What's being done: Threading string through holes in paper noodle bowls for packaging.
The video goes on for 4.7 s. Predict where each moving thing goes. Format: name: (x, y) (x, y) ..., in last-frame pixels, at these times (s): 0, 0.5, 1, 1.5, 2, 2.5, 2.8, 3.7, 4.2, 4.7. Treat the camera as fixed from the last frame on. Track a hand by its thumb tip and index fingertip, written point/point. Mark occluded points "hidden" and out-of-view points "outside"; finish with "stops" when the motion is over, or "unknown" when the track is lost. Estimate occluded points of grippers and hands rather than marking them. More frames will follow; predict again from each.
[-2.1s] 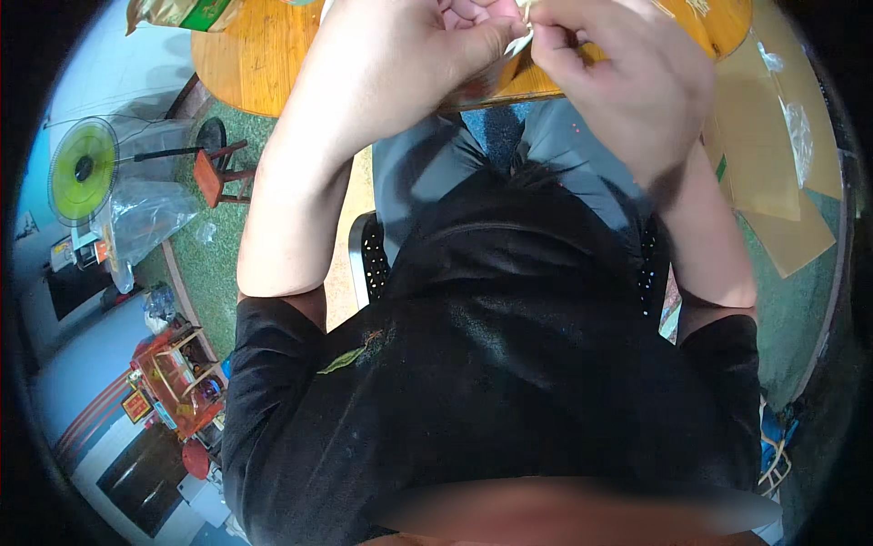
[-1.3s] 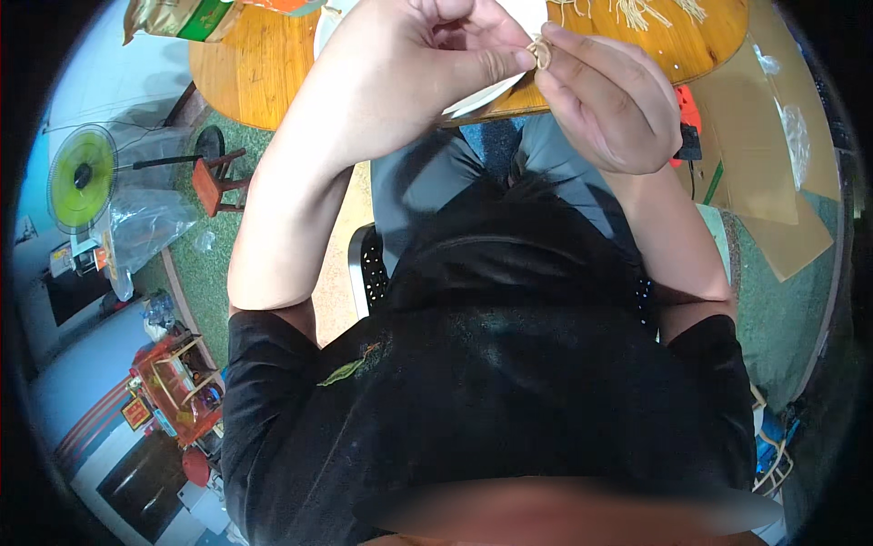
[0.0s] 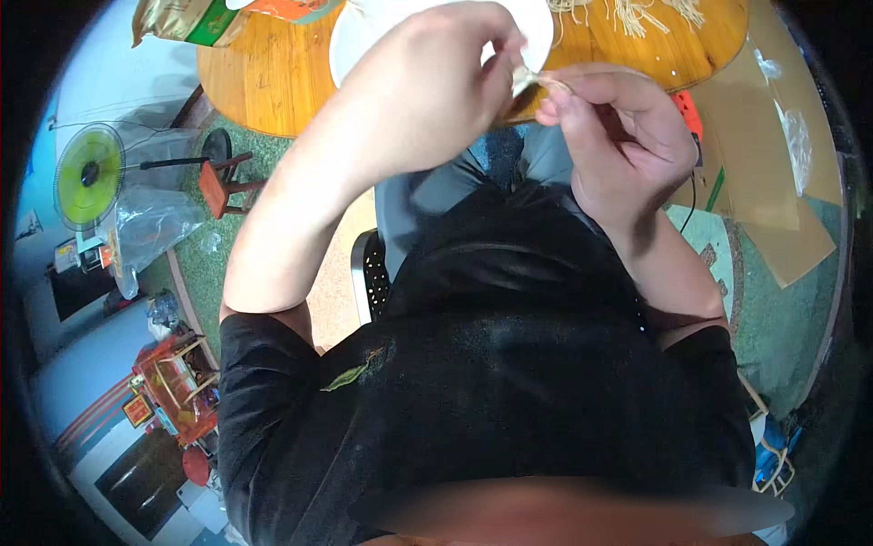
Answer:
orange paper noodle bowl: (457, 41) (450, 14) outside hidden hidden hidden hidden hidden hidden hidden
beige string: (535, 79) (507, 80) outside hidden hidden hidden hidden hidden hidden hidden
orange paper noodle bowl: (286, 8) (286, 8) (286, 8) (286, 8) (286, 8) (286, 8) outside outside stops
beige string: hidden hidden (521, 41) (521, 41) (521, 41) (521, 41) (521, 41) (511, 47) (517, 24) (450, 82)
left hand: (519, 63)/(513, 60) (502, 116)/(487, 77) (399, 25)/(373, 14) (416, 31)/(394, 2) (423, 54)/(410, 35) outside (297, 4)/(286, 7) (454, 63)/(412, 10) (472, 80)/(465, 71) (454, 89)/(439, 109)
right hand: (557, 100)/(566, 81) (602, 107)/(628, 29) unknown

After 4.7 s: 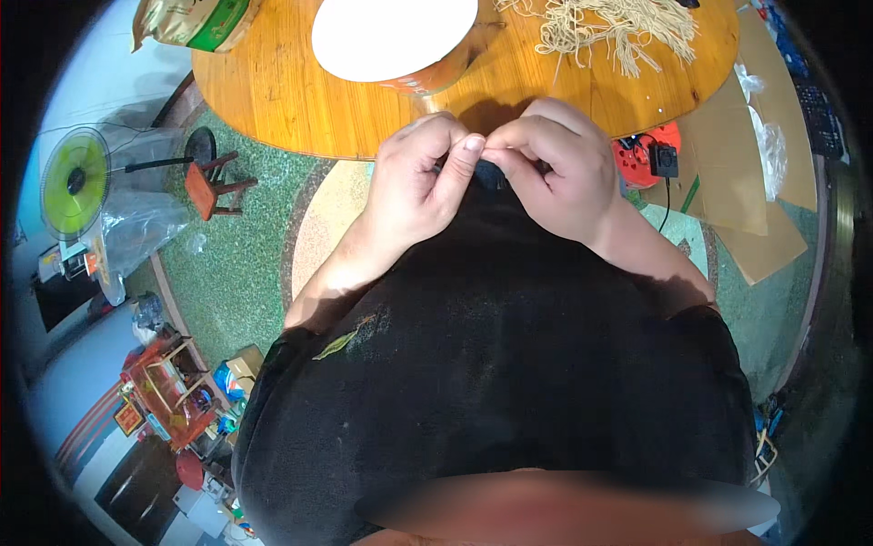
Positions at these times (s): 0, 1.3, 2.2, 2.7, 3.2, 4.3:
orange paper noodle bowl: (397, 33) (408, 42) (420, 36) (422, 37) (432, 47) (444, 62)
beige string: (484, 146) (494, 51) (473, 74) (462, 78) (489, 91) (487, 76)
left hand: (481, 144)/(466, 158) (441, 74)/(453, 51) (445, 60)/(445, 60) (445, 55)/(453, 47) (460, 82)/(471, 72) (482, 87)/(477, 82)
right hand: (493, 152)/(503, 149) (465, 71)/(468, 69) (464, 81)/(474, 77) (464, 95)/(466, 88) (515, 88)/(518, 77) (490, 67)/(498, 52)

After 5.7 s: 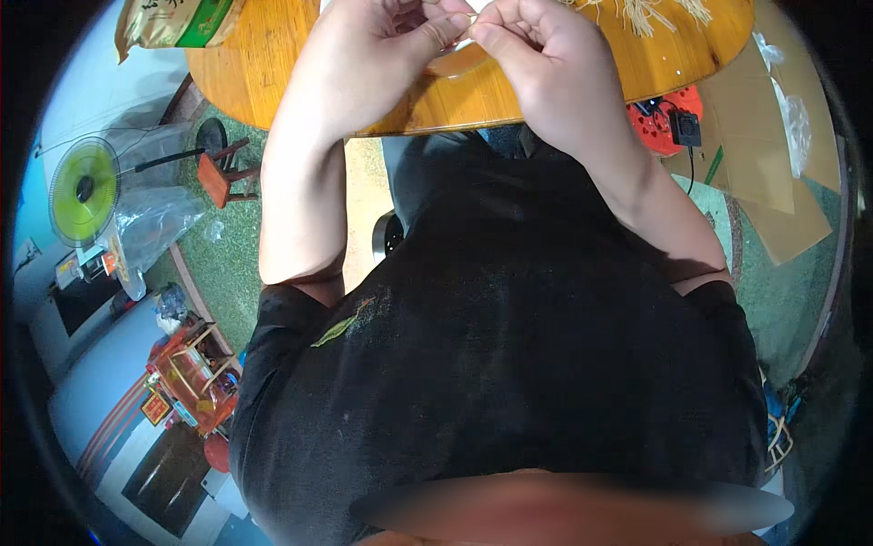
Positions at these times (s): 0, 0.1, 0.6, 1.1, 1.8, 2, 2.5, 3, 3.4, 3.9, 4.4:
orange paper noodle bowl: (439, 34) (442, 34) (416, 30) (425, 22) (424, 23) (424, 24) (428, 31) (429, 26) (426, 28) (433, 24) (446, 40)
beige string: (472, 18) (472, 20) (469, 29) (472, 35) (472, 37) (476, 42) (464, 39) (478, 34) (467, 54) (479, 42) (487, 24)
left hand: (461, 25)/(465, 23) (461, 25)/(458, 15) (488, 45)/(466, 29) (454, 37)/(456, 28) (428, 70)/(444, 57) (435, 80)/(454, 68) (484, 37)/(474, 34) (480, 29)/(475, 37) (476, 28)/(472, 38) (475, 27)/(479, 31) (466, 24)/(478, 23)
right hand: (481, 30)/(491, 42) (485, 26)/(490, 43) (489, 29)/(488, 50) (503, 35)/(508, 28) (516, 9)/(526, 10) (517, 4)/(524, 6) (498, 28)/(505, 23) (480, 71)/(483, 62) (477, 72)/(479, 56) (501, 50)/(510, 54) (497, 41)/(510, 50)

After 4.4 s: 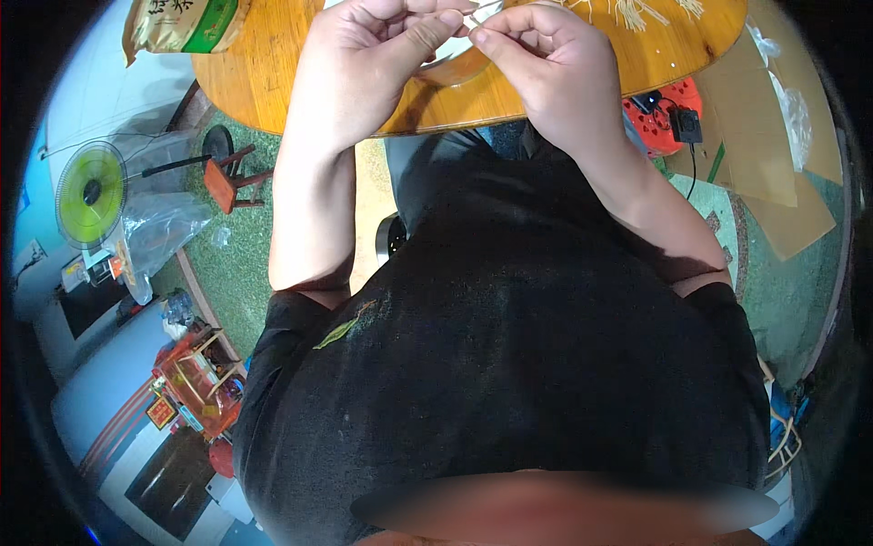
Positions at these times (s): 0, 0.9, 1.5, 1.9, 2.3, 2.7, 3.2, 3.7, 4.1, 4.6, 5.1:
orange paper noodle bowl: (436, 34) (432, 35) (432, 35) (431, 40) (433, 41) (435, 46) (446, 48) (442, 45) (442, 52) (448, 50) (443, 45)
left hand: (455, 19)/(467, 17) (468, 28)/(472, 30) (472, 41)/(471, 30) (463, 31)/(465, 31) (465, 30)/(465, 31) (465, 26)/(466, 27) (456, 8)/(462, 5) (450, 8)/(454, 1) (467, 22)/(478, 18) (466, 17)/(467, 13) (455, 2)/outside
right hand: (486, 34)/(499, 42) (488, 28)/(490, 34) (484, 27)/(482, 45) (489, 27)/(493, 36) (483, 22)/(483, 34) (495, 20)/(495, 33) (489, 19)/(509, 18) (488, 18)/(500, 14) (489, 25)/(493, 18) (493, 25)/(503, 13) (486, 23)/(496, 16)

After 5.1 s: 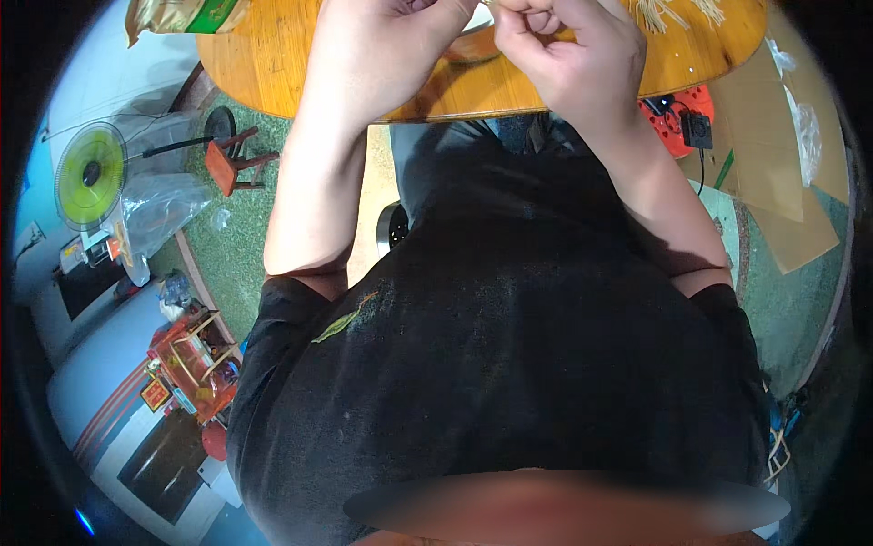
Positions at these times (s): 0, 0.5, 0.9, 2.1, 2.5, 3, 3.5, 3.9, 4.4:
orange paper noodle bowl: (467, 31) (473, 36) (472, 36) (489, 29) (494, 30) (492, 28) (490, 9) outside outside
beige string: (491, 5) (504, 7) (504, 4) (519, 4) (531, 7) (535, 30) (554, 30) (534, 44) (504, 47)
left hand: outside (500, 4)/outside (494, 0)/outside outside outside outside outside (492, 20)/(478, 17) (452, 32)/(452, 23)
right hand: (513, 12)/(526, 6) (523, 8)/outside (525, 12)/outside (568, 25)/(591, 31) (553, 21)/(557, 18) (588, 54)/(594, 51) (614, 59)/(613, 50) (556, 68)/(553, 69) (542, 85)/(535, 54)

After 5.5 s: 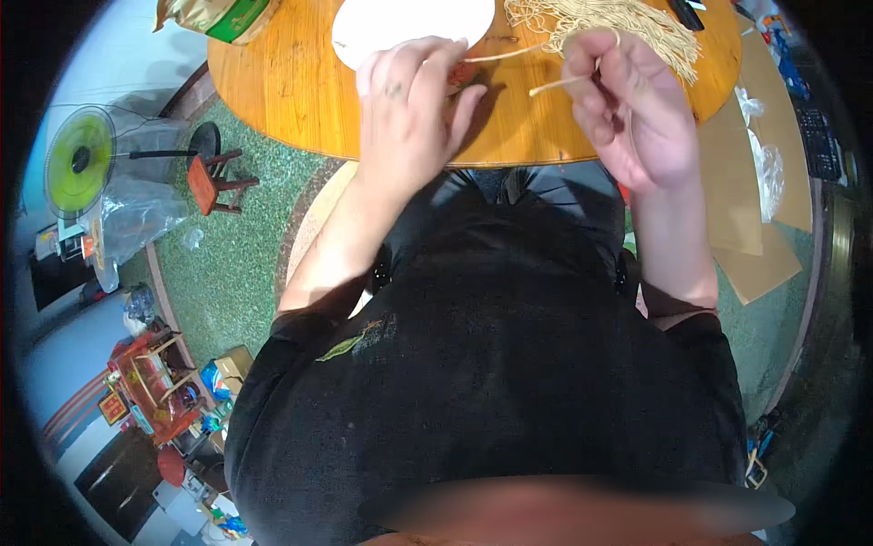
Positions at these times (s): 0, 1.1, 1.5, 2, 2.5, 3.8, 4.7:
orange paper noodle bowl: (415, 25) (439, 54) (444, 54) (444, 54) (456, 83) (447, 82) (445, 86)
beige string: (546, 48) (542, 55) (536, 90) (504, 102) (502, 94) (513, 88) (479, 82)
left hand: (460, 85)/(459, 50) (494, 113)/(487, 73) (484, 105)/(490, 90) (471, 131)/(482, 115) (464, 87)/(473, 74) (461, 94)/(459, 88) (467, 83)/(465, 80)
right hand: (625, 51)/(575, 41) (570, 56)/(548, 46) (558, 86)/(582, 64) (504, 126)/(503, 115) (488, 115)/(490, 109) (546, 77)/(559, 72) (499, 88)/(507, 80)

